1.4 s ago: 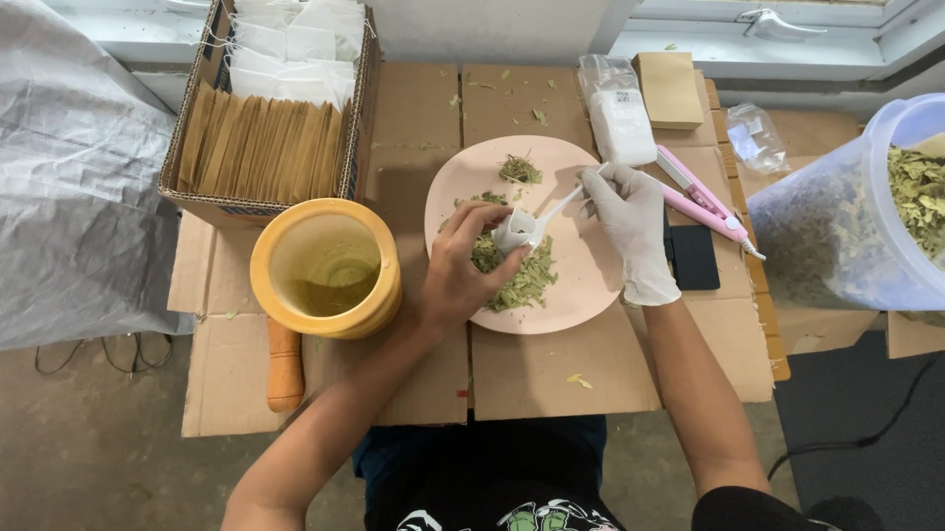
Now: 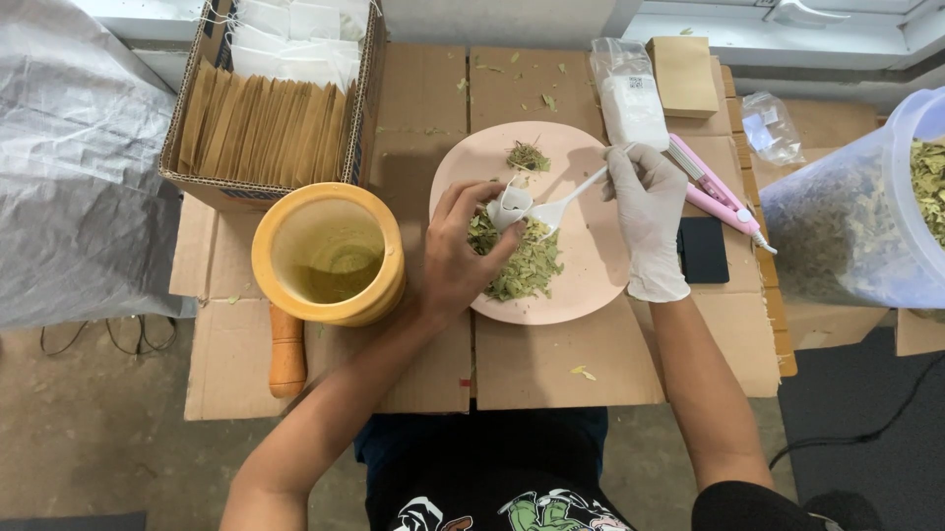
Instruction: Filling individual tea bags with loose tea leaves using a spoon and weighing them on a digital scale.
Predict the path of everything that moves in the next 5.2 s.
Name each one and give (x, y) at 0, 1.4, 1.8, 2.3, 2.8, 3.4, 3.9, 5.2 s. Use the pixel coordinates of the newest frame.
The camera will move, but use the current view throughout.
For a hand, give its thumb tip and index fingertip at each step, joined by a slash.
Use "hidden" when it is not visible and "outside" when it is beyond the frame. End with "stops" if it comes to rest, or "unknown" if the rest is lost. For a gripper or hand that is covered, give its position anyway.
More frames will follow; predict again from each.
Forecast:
white plastic spoon: (573, 196) (569, 209) (581, 200) (594, 178) (590, 181) (584, 185) (580, 197) (554, 199)
right hand: (611, 155)/(605, 159) (604, 154)/(598, 159) (619, 146)/(614, 153) (652, 139)/(646, 142) (655, 142)/(648, 141) (650, 163)/(649, 158) (631, 196)/(636, 185) (577, 164)/(578, 166)

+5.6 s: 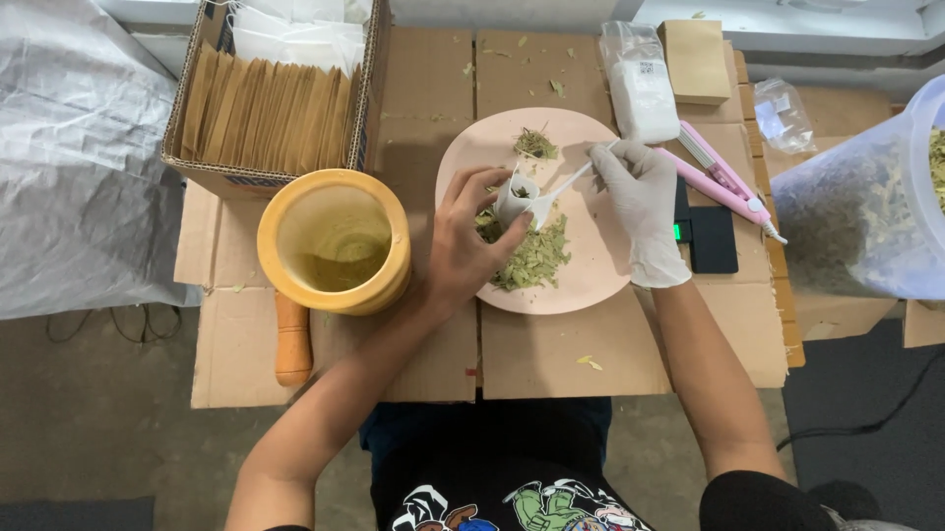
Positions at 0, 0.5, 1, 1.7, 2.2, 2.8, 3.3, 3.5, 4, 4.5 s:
white plastic spoon: (563, 187) (571, 180) (567, 188) (583, 172) (580, 175) (575, 181) (598, 165) (606, 158) (595, 161) (599, 172)
white drawstring tea bag: (515, 199) (516, 196) (516, 198) (540, 202) (541, 207) (513, 193) stops
left hand: (529, 216)/(510, 175) (530, 215)/(511, 173) (530, 217)/(511, 175) (536, 217)/(515, 177) (555, 233)/(535, 162) (519, 214)/(516, 168) (524, 212)/(514, 168) (519, 216)/(513, 170) (531, 225)/(521, 167) (530, 223)/(518, 165)
right hand: (591, 152)/(591, 160) (610, 142)/(606, 152) (596, 152)/(594, 166) (597, 154)/(594, 167) (596, 152)/(594, 164) (611, 143)/(606, 157) (654, 127)/(648, 137) (670, 126)/(665, 129) (664, 131)/(660, 131) (656, 150)/(658, 151)

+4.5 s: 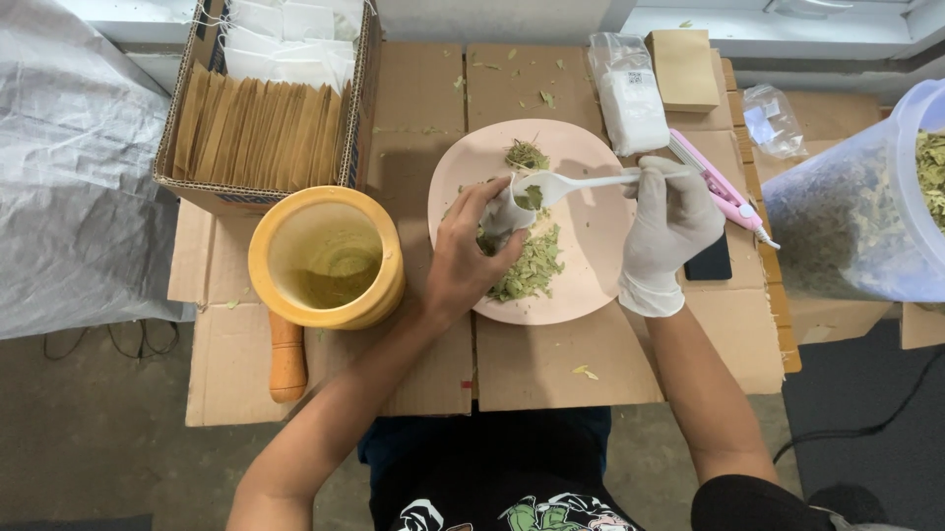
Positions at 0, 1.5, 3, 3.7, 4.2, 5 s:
white plastic spoon: (588, 183) (564, 184) (592, 179) (593, 186) (577, 189) (559, 235)
white drawstring tea bag: (509, 209) (490, 193) (499, 198) (506, 206) (481, 206) (500, 216)
left hand: (521, 235)/(508, 178) (502, 213)/(479, 168) (517, 220)/(494, 169) (519, 229)/(506, 171) (498, 213)/(501, 166) (494, 203)/(518, 177)
right hand: (644, 161)/(646, 162) (595, 149)/(595, 159) (640, 137)/(634, 148) (639, 172)/(642, 170) (610, 148)/(624, 137) (605, 204)/(621, 215)

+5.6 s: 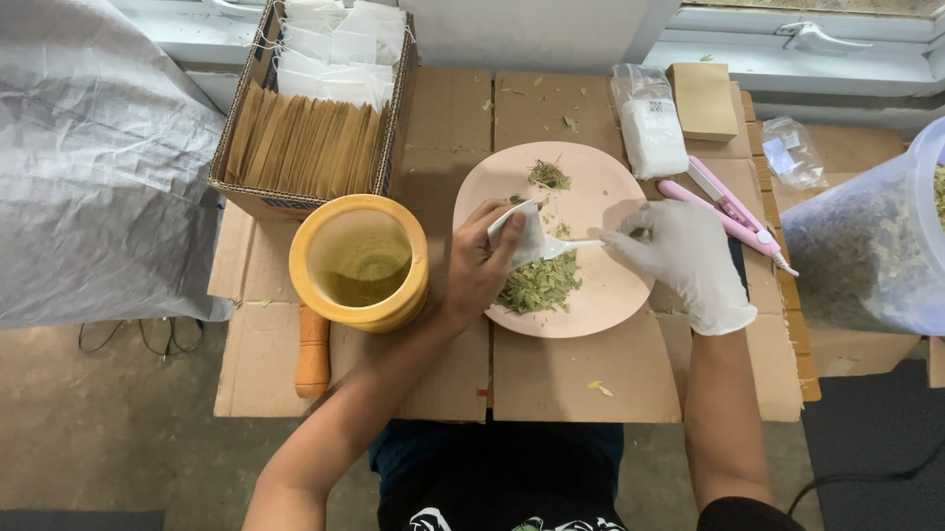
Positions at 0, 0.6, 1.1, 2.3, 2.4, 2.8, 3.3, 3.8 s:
white plastic spoon: (579, 243) (618, 294) stops
white drawstring tea bag: (521, 235) (540, 260) (546, 237) (551, 224) (548, 226) (651, 191) (702, 215) (688, 217)
left hand: (521, 213)/(535, 210) (545, 237)/(547, 240) (551, 249)/(541, 234) (547, 233)/(545, 229) (545, 231)/(541, 230) (591, 221)/(592, 211) (668, 208)/(682, 207) (653, 208)/(674, 209)
right hand: (612, 246)/(622, 242) (604, 277)/(602, 260) (547, 262)/(557, 260) (560, 230)/(573, 238) (560, 228)/(574, 239) (665, 194)/(668, 196) (712, 219)/(718, 213) (701, 220)/(708, 209)

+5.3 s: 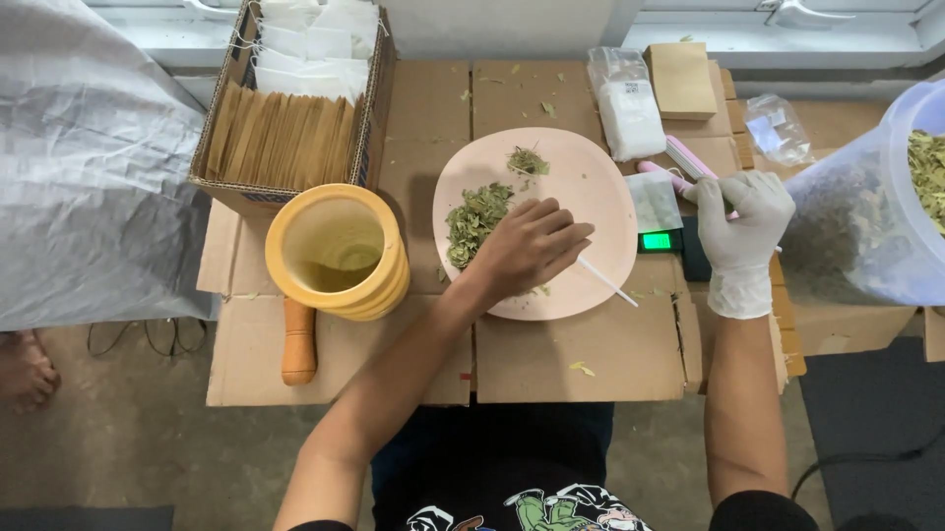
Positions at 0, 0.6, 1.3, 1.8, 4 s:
white drawstring tea bag: (653, 202) (653, 202) (653, 202) (657, 197) (296, 57)
left hand: (585, 243)/(586, 235) (591, 247)/(590, 242) (589, 239)/(589, 233) (622, 182)/(623, 188) unknown
right hand: (715, 177)/(696, 204) (709, 174)/(692, 199) (704, 176)/(699, 171) (699, 184)/(703, 190) (314, 50)/(325, 48)

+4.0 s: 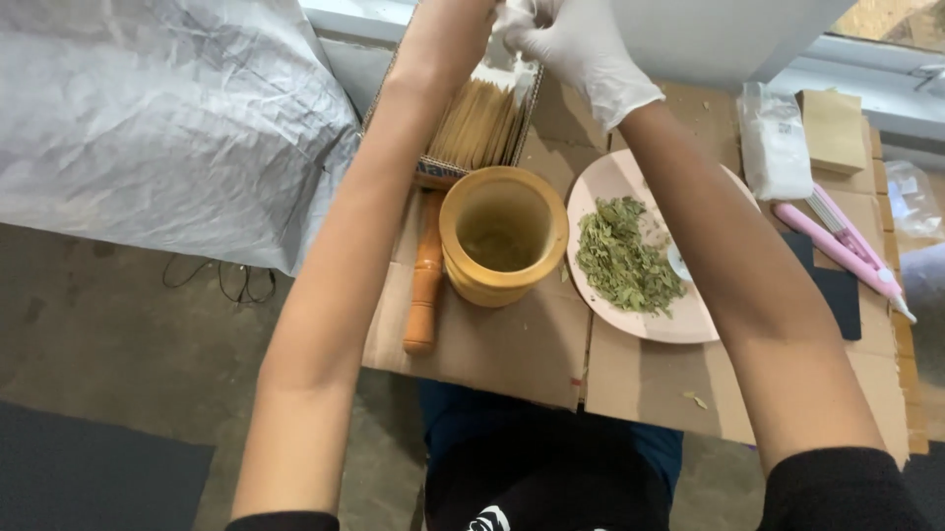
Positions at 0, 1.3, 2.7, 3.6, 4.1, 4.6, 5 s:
white drawstring tea bag: (502, 41) (500, 66) hidden hidden hidden hidden hidden
right hand: (520, 37)/(539, 37) (501, 88)/(508, 78) (538, 53)/(536, 50) (588, 129)/(583, 115) unknown

